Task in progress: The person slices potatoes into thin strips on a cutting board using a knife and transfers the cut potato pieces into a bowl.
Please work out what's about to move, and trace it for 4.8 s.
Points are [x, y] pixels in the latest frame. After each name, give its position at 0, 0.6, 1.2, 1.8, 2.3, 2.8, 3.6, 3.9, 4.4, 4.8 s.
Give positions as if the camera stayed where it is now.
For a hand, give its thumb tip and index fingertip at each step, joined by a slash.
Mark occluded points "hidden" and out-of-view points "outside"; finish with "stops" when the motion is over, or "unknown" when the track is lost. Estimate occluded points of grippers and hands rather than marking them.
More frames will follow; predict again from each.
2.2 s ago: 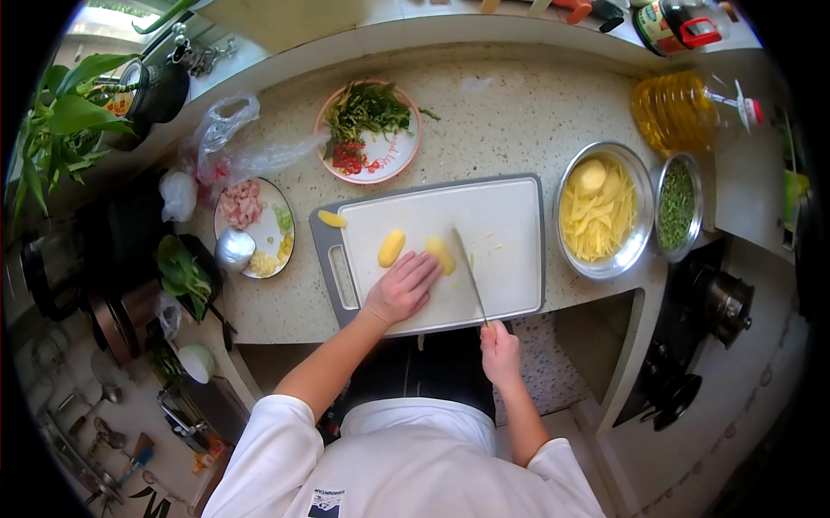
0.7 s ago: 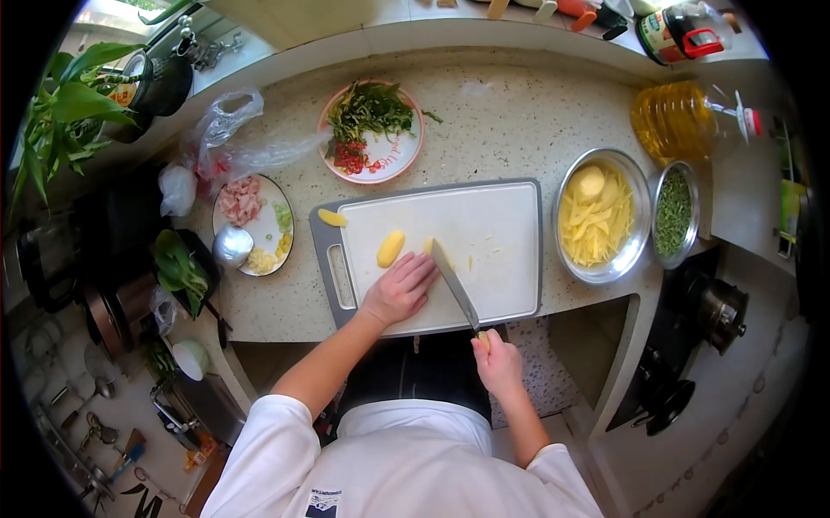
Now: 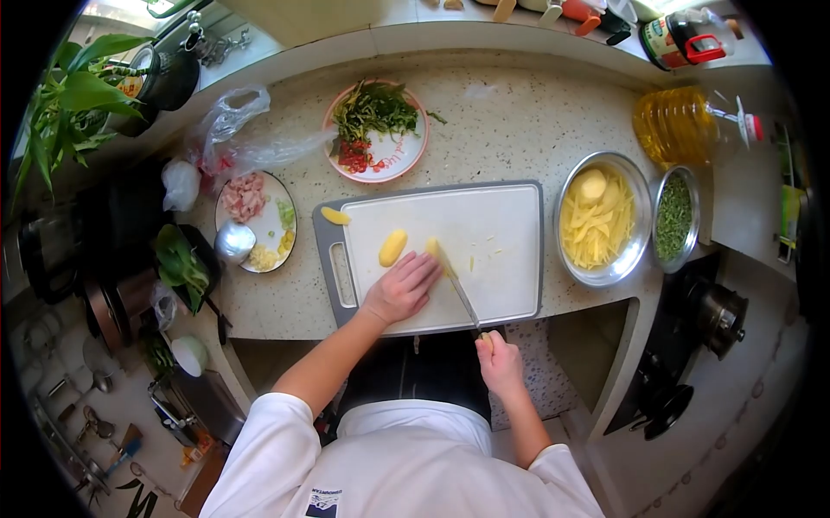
cleaver with wooden handle: [459, 287] [462, 284] [474, 274] [463, 283] [460, 284] [466, 275] [475, 272] [463, 283] stops

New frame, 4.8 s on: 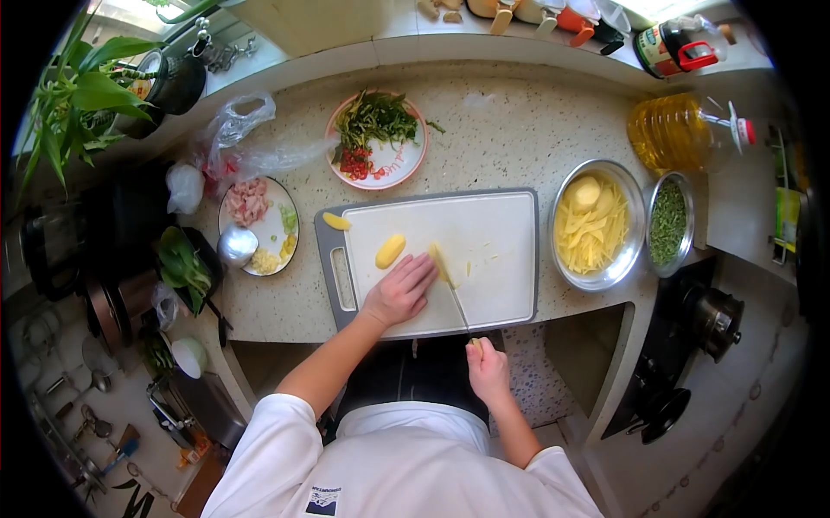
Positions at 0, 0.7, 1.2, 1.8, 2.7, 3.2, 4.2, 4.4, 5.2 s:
cleaver with wooden handle: [455, 291] [475, 275] [526, 293] [584, 311] [647, 269] [654, 272] [471, 301] [455, 298] [452, 296]
bunch of thin potato strips: hidden hidden [535, 266] [584, 259] [651, 248] hidden hidden hidden hidden
left hand: [420, 294]/[435, 268] [419, 293]/[436, 269] [462, 320]/[487, 293] [594, 325]/[599, 280] [643, 298]/[653, 255] [609, 282]/[608, 242] [420, 293]/[434, 276] stops
right hand: [466, 344]/[476, 351] [474, 331]/[480, 338] [522, 356]/[544, 353] [569, 357]/[586, 360] [659, 315]/[637, 335] [665, 317]/[643, 338] [488, 352]/[492, 361] [471, 355]/[479, 361] [467, 347]/[476, 354]

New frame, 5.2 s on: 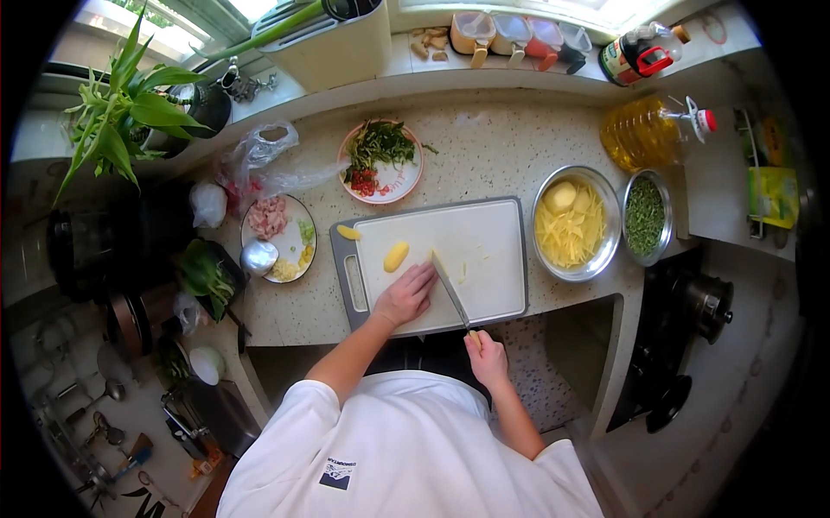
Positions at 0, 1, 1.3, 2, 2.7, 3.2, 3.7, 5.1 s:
cleaver with wooden handle: [451, 293] [454, 272] [457, 273] [451, 289] [461, 277] [453, 290] [451, 284] [453, 283]
right hand: [467, 336]/[475, 343] [467, 314]/[471, 323] [476, 310]/[481, 320] [467, 321]/[474, 329] stops

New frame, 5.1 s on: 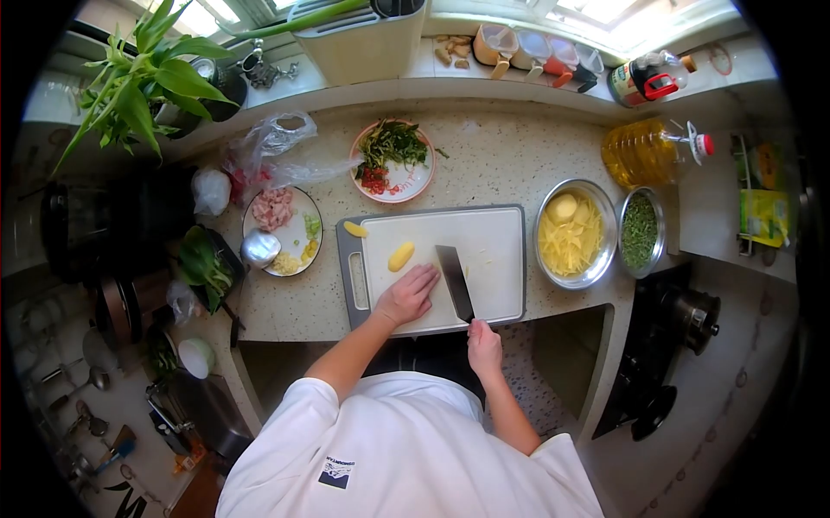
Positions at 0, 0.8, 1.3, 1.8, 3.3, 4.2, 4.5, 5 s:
cleaver with wooden handle: [455, 285] [480, 278] [457, 296] [453, 298] [458, 290] [454, 294] [455, 283] [454, 295]
peeled oval potato piece: [401, 256] [430, 267] [437, 266] stops
right hand: [471, 321]/[473, 330] [491, 318]/[487, 329] [470, 336]/[476, 342] [468, 338]/[476, 344] [472, 327]/[476, 334] [468, 332]/[476, 340] [469, 322]/[473, 331] [469, 331]/[476, 338]

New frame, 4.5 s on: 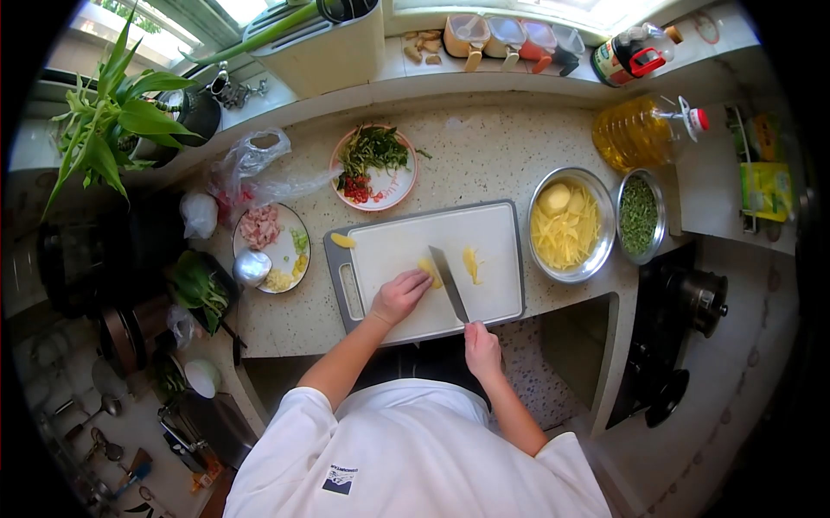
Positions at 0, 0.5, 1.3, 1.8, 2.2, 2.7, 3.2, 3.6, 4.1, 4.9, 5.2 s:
cleaver with wooden handle: [449, 286] [449, 299] [451, 298] [451, 299] [449, 297] [452, 297] [447, 298] [441, 289] [495, 283] [582, 280] [581, 273]
left hand: [422, 287]/[431, 279] [422, 287]/[429, 280] [422, 287]/[429, 280] [423, 286]/[429, 280] [423, 287]/[429, 281] [422, 288]/[429, 280] [422, 287]/[428, 282] [422, 287]/[428, 282] [428, 292]/[435, 275] [595, 276]/[595, 244] [598, 214]/[589, 187]
right hand: [466, 325]/[471, 333] [466, 335]/[475, 341] [470, 333]/[476, 342] [470, 335]/[475, 343] [467, 334]/[474, 342] [469, 335]/[475, 342] [462, 336]/[471, 342] [458, 327]/[468, 334] [499, 334]/[522, 329] [579, 314]/[595, 314] [588, 316]/[604, 312]

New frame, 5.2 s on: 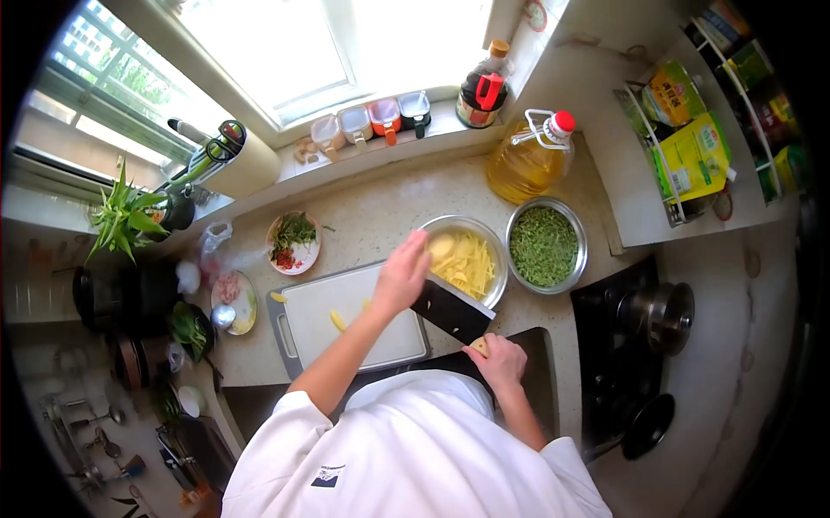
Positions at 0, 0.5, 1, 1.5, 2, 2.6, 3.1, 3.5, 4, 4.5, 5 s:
cleaver with wooden handle: [453, 311] [479, 282] [469, 286] [485, 281] [482, 282] [491, 274] [458, 277] [386, 317] [356, 337] [350, 340] [350, 339]
left hand: [428, 256]/[422, 235] [373, 315]/[356, 306] [374, 312]/[367, 308] [372, 302]/[372, 305] [376, 316]/[366, 313] [443, 289]/[435, 273] [334, 314]/[327, 301] [326, 337]/[328, 323] stops
right hand: [465, 351]/[486, 346] [494, 328]/[490, 336] [488, 329]/[487, 336] [501, 326]/[498, 335] [500, 325]/[500, 332] [509, 319]/[505, 327] [481, 322]/[477, 332] [408, 355]/[407, 364] [369, 372]/[377, 380] [362, 372]/[371, 379] [359, 369]/[372, 376]

